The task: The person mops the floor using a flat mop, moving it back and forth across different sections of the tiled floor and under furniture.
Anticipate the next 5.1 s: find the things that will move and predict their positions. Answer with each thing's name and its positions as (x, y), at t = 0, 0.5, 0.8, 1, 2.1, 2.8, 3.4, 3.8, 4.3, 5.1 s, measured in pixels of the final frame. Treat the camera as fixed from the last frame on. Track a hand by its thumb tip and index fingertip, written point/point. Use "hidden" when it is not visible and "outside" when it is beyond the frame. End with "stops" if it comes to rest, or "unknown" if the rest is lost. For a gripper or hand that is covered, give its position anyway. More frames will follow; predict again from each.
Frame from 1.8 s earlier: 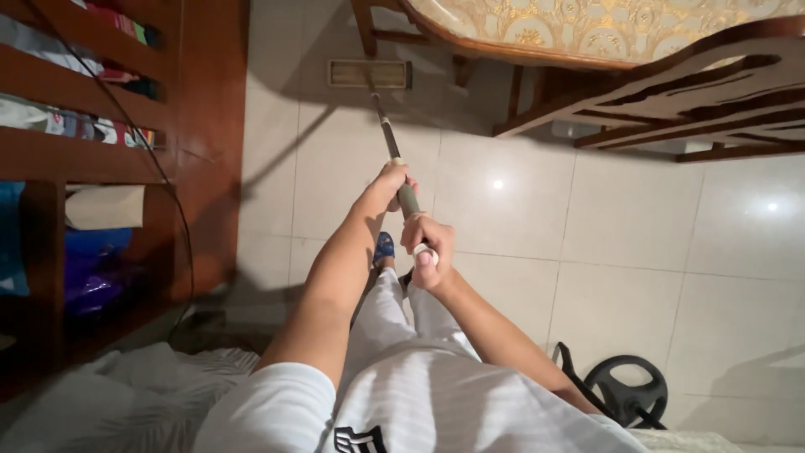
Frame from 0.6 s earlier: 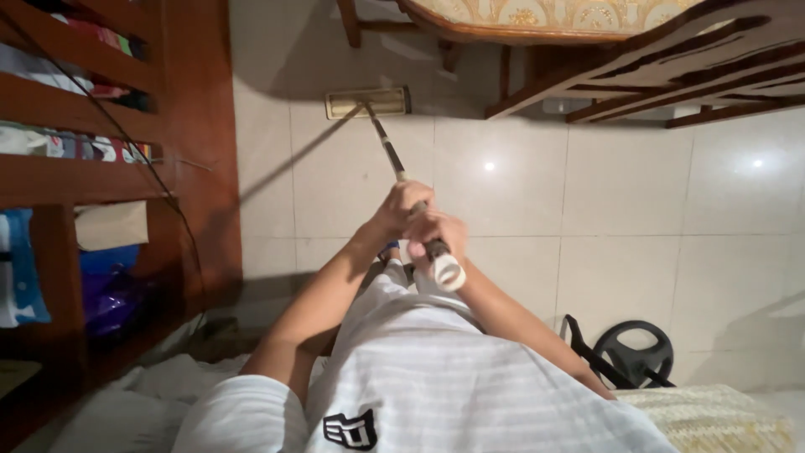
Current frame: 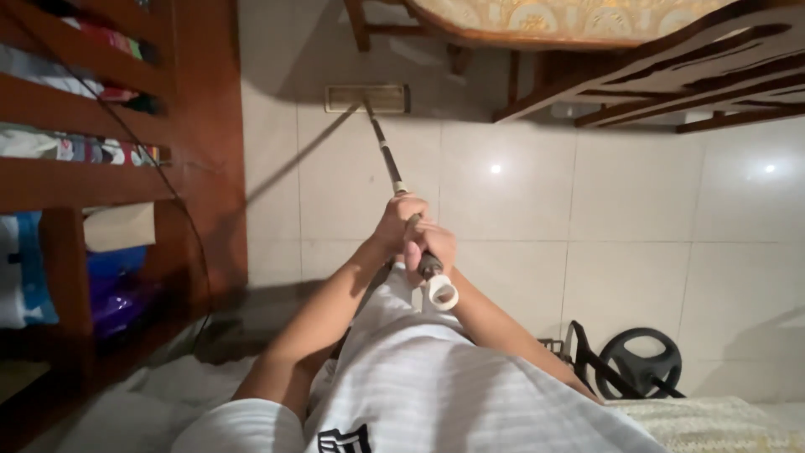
flat mop with long handle: (391, 166) (392, 171) (388, 146) (391, 172) (452, 188) (498, 265) (379, 184) (391, 214) (377, 201) (365, 190)
left hand: (426, 222)/(415, 220) (431, 229)/(419, 227) (423, 193)/(410, 192) (426, 231)/(415, 230) (481, 240)/(473, 236) (544, 305)/(528, 305) (430, 201)/(426, 210) (461, 244)/(450, 251) (433, 228)/(422, 236) (415, 217)/(408, 224)
right hand: (412, 242)/(421, 253) (414, 249)/(421, 259) (402, 209)/(409, 221) (403, 250)/(410, 260) (474, 265)/(477, 275) (558, 352)/(566, 355) (431, 242)/(439, 243) (455, 286)/(464, 288) (425, 277)/(435, 268) (399, 258)/(411, 258)

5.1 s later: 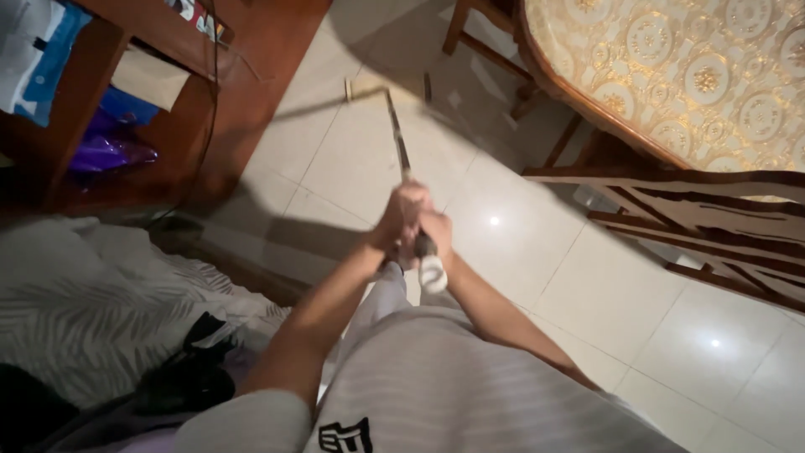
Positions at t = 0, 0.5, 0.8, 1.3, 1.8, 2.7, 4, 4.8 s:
flat mop with long handle: (404, 156) (406, 157) (404, 172) (404, 168) (402, 143) (426, 87) (397, 133) (426, 211)
left hand: (432, 205)/(421, 209) (436, 214)/(425, 216) (437, 220)/(424, 223) (434, 213)/(423, 217) (430, 185)/(419, 188) (443, 140)/(427, 139) (421, 155)/(424, 159) (436, 234)/(426, 219)
right hand: (405, 229)/(415, 235) (413, 229)/(421, 238) (414, 243)/(421, 252) (416, 232)/(424, 239) (403, 213)/(410, 222) (427, 137)/(431, 146) (438, 196)/(427, 187) (460, 299)/(453, 302)

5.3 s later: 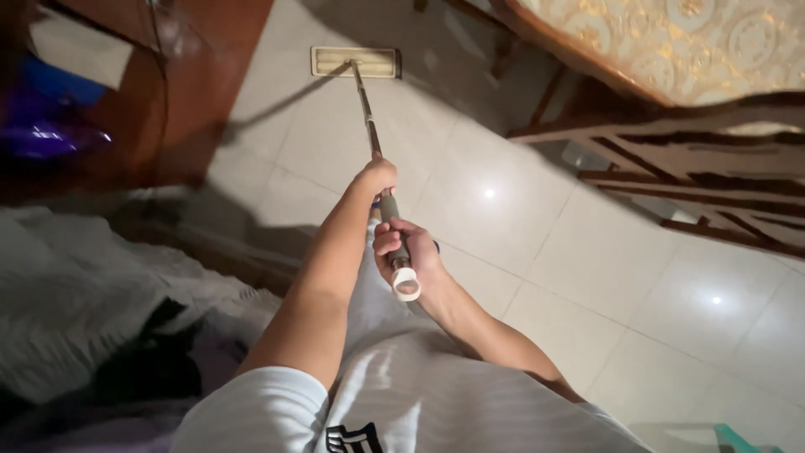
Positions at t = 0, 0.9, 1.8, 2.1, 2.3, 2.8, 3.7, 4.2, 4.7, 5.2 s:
flat mop with long handle: (375, 141) (374, 148) (359, 100) (349, 51) (350, 55) (370, 168) (310, 101) (289, 75) (268, 135) (263, 99)
left hand: (389, 170)/(382, 161) (393, 178)/(393, 180) (375, 135)/(376, 139) (363, 93)/(362, 92) (361, 94)/(363, 90) (394, 195)/(391, 186) (337, 131)/(341, 132) (315, 102)/(311, 103) (310, 160)/(306, 163) (313, 123)/(312, 124)
right hand: (392, 218)/(390, 227) (396, 226)/(391, 235) (371, 168)/(367, 173) (353, 112)/(347, 115) (356, 123)/(347, 128) (414, 251)/(409, 251) (323, 173)/(327, 169) (301, 136)/(296, 142) (297, 186)/(290, 200) (299, 147)/(287, 157)

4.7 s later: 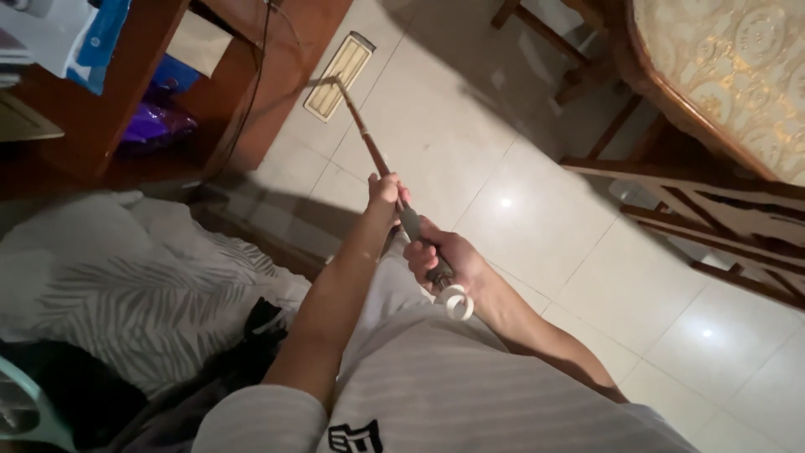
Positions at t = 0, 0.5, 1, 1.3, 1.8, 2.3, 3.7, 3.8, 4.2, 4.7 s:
flat mop with long handle: (376, 156) (378, 121) (368, 137) (364, 186) (341, 249) (361, 229) (381, 121) (383, 125) (369, 112) (369, 114)
left hand: (395, 176)/(389, 178) (405, 142)/(404, 142) (390, 142)/(396, 152) (385, 183)/(389, 193) (358, 240)/(370, 253) (390, 217)/(392, 219) (401, 143)/(402, 151) (400, 144)/(408, 158) (383, 128)/(388, 147) (376, 132)/(384, 147)
right hand: (425, 222)/(422, 237) (430, 185)/(422, 194) (409, 196)/(407, 214) (414, 249)/(411, 270) (388, 302)/(392, 325) (420, 285)/(427, 300) (411, 192)/(406, 208) (417, 189)/(411, 208) (385, 175)/(380, 188) (382, 175)/(380, 187)

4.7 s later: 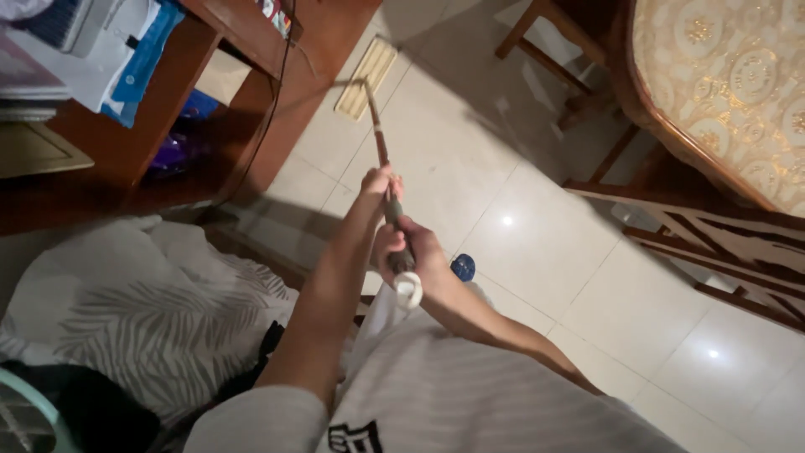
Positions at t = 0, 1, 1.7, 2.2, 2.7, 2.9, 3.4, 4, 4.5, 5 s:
flat mop with long handle: (382, 150) (444, 158) (436, 162) (394, 131) (403, 107) (394, 134) (410, 82) (405, 87) (397, 99) (391, 88)
left hand: (387, 162)/(395, 177) (437, 154)/(447, 168) (450, 174)/(452, 182) (411, 159)/(408, 168) (408, 142)/(412, 149) (402, 172)/(406, 175) (417, 122)/(421, 122) (427, 147)/(412, 140) (432, 165)/(422, 160) (418, 150)/(414, 145)
right hand: (397, 211)/(396, 223) (504, 218)/(489, 192) (451, 210)/(460, 219) (367, 179)/(374, 184) (380, 152)/(384, 161) (377, 181)/(381, 190) (395, 101)/(399, 116) (398, 123)/(406, 138) (408, 139)/(417, 155) (391, 125)/(404, 141)

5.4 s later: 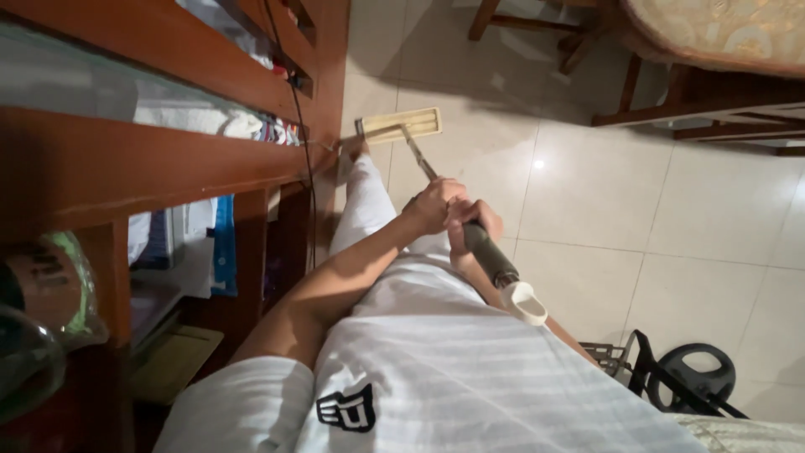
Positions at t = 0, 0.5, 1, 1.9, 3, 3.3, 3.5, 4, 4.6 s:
flat mop with long handle: (430, 174) (424, 164) (424, 161) (424, 171) (414, 168) (414, 162) (417, 156) (449, 179) (520, 163)
left hand: (470, 205)/(462, 206) (459, 203)/(452, 199) (461, 195)/(449, 193) (457, 206)/(450, 206) (444, 205)/(437, 203) (438, 197)/(445, 190) (444, 191)/(444, 189) (463, 175)/(458, 176) (528, 168)/(520, 171)
right hand: (452, 218)/(463, 220) (445, 212)/(455, 216) (440, 207)/(453, 211) (437, 228)/(446, 230) (428, 218)/(437, 219) (426, 216)/(434, 216) (426, 222)/(432, 220) (480, 306)/(501, 259) (618, 257)/(593, 236)

